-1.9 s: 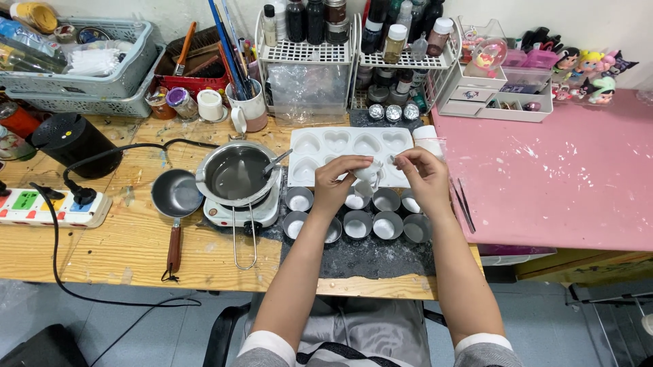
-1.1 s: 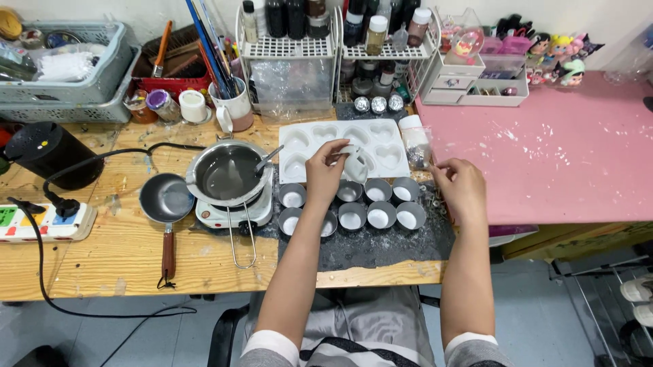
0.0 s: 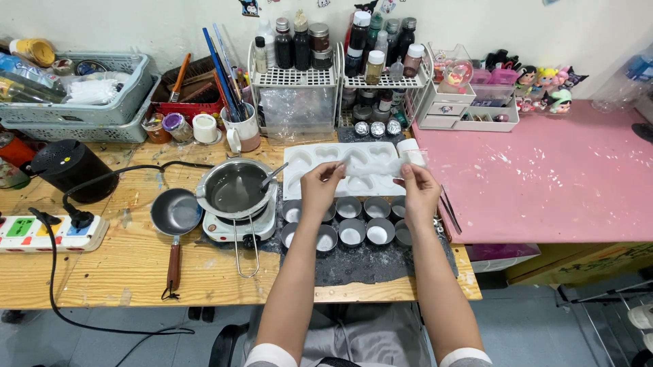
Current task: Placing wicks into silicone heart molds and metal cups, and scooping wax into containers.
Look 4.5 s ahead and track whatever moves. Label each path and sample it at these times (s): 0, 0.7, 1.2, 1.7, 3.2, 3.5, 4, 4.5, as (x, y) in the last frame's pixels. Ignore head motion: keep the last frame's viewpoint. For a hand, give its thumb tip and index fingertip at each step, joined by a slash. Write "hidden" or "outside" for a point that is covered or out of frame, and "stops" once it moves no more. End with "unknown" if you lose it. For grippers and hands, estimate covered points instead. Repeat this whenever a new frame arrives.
translucent white wax strip: (369, 173) (375, 165) (376, 165) (375, 165) (374, 162) (376, 160) (372, 159) (361, 167)
left hand: (344, 169)/(343, 164) (340, 165)/(338, 161) (337, 164)/(334, 159) (337, 163)/(333, 159) (327, 160)/(324, 155) (327, 160)/(324, 155) (319, 158)/(319, 155) (342, 164)/(344, 164)
right hand: (407, 166)/(403, 165) (416, 167)/(411, 166) (418, 167)/(412, 167) (420, 168)/(415, 169) (426, 170)/(420, 169) (428, 168)/(422, 169) (432, 168)/(426, 170) (388, 173)/(381, 172)

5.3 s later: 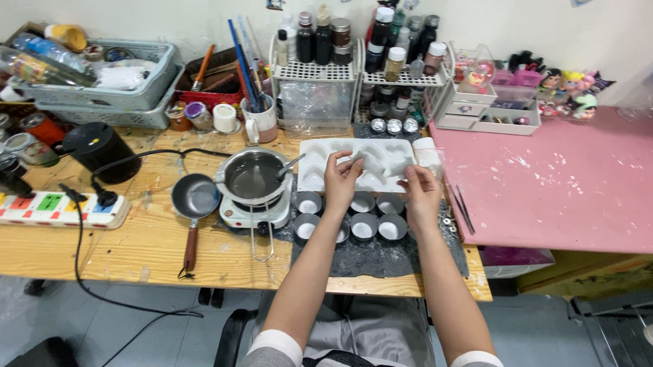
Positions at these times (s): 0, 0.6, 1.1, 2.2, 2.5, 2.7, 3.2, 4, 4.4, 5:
translucent white wax strip: (369, 163) (362, 170) (359, 165) (357, 162) (357, 165) (359, 167) (363, 166) (362, 163) (369, 164) (278, 168)
left hand: (360, 160)/(354, 154) (356, 164)/(354, 157) (336, 163)/(341, 151) (345, 158)/(345, 156) (345, 159)/(345, 157) (347, 160)/(347, 152) (362, 170)/(362, 162) (362, 168)/(361, 161) (347, 214)/(331, 185) (244, 233)/(276, 224)
right hand: (410, 170)/(408, 167) (257, 177)/(257, 172) (289, 167)/(286, 159) (365, 171)/(368, 161) (364, 178)/(367, 167) (365, 176)/(368, 164) (366, 173)/(371, 165) (366, 172)/(370, 159) (373, 173)/(378, 167) (293, 170)/(298, 158)

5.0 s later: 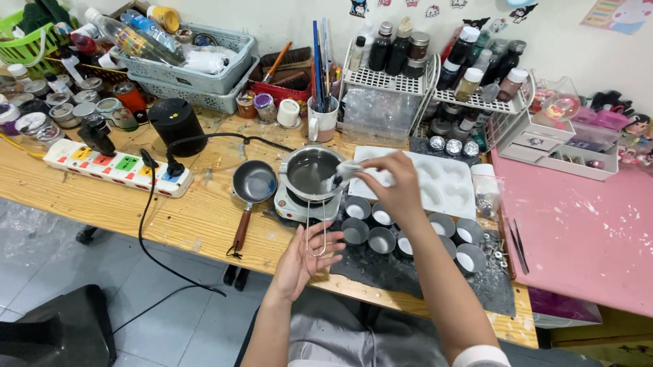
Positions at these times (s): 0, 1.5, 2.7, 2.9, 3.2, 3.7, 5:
translucent white wax strip: (348, 170) (313, 167) (313, 167) (313, 167) hidden hidden hidden
metal spoon: (340, 178) (343, 164) (340, 157) (340, 148) (342, 174) (336, 173) (338, 157)
left hand: (300, 226)/(329, 223) (323, 218)/(339, 225) stops
right hand: (360, 174)/(368, 164) (350, 156)/(344, 154) (375, 143)/(363, 148) (370, 143)/(362, 144) (348, 160)/(345, 157) (350, 167)/(348, 168) (373, 143)/(360, 148)

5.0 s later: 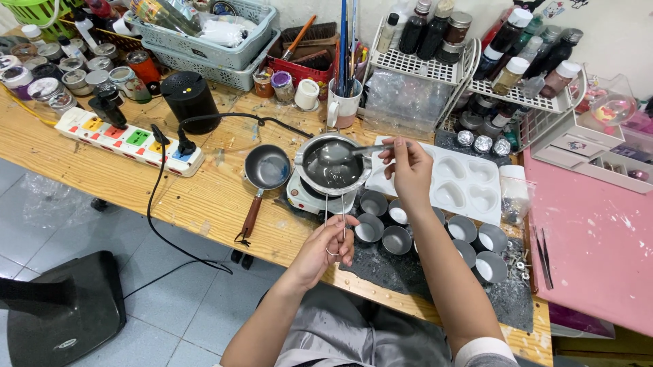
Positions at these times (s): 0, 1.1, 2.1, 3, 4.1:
metal spoon: (358, 151) (363, 167) (355, 160) (351, 167) (366, 158)
right hand: (399, 140)/(384, 144) (370, 165)/(370, 163) (366, 165)/(365, 162) (358, 170)/(354, 165) (398, 144)/(386, 152)

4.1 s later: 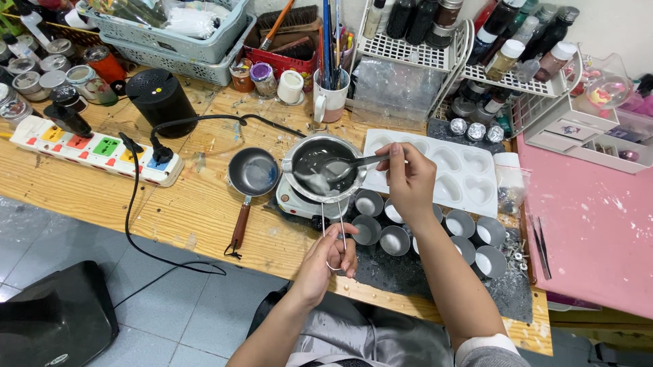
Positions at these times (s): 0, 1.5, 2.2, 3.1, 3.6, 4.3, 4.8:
metal spoon: (359, 162) (353, 164) (349, 159) (346, 166) (353, 170) stops
right hand: (393, 146)/(380, 154) (367, 158)/(362, 157) (391, 145)/(376, 151) (386, 145)/(370, 154) (391, 150)/(381, 158) (380, 149)/(365, 161) (388, 145)/(372, 159)

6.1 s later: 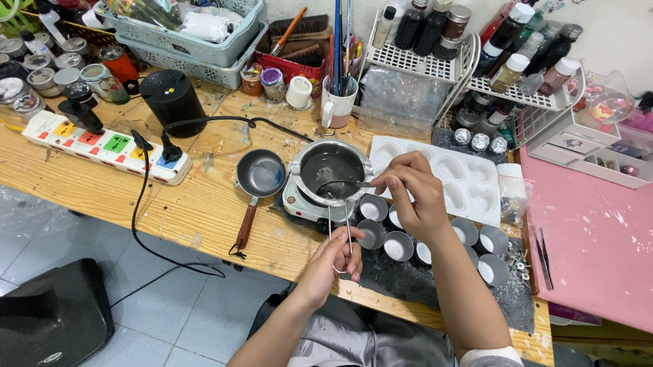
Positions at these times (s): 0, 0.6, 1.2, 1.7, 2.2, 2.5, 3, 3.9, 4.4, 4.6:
metal spoon: (355, 185) (355, 184) (362, 179) (356, 182) (359, 180) (363, 175) (363, 176) (384, 173) (422, 197) (532, 245)
right hand: (386, 177)/(376, 181) (388, 175)/(377, 181) (403, 155)/(387, 166) (393, 171)/(380, 179) (391, 169)/(379, 177) (405, 149)/(389, 161) (405, 147)/(390, 160) (438, 152)/(418, 161) (487, 197)/(464, 199) (592, 281)/(566, 269)

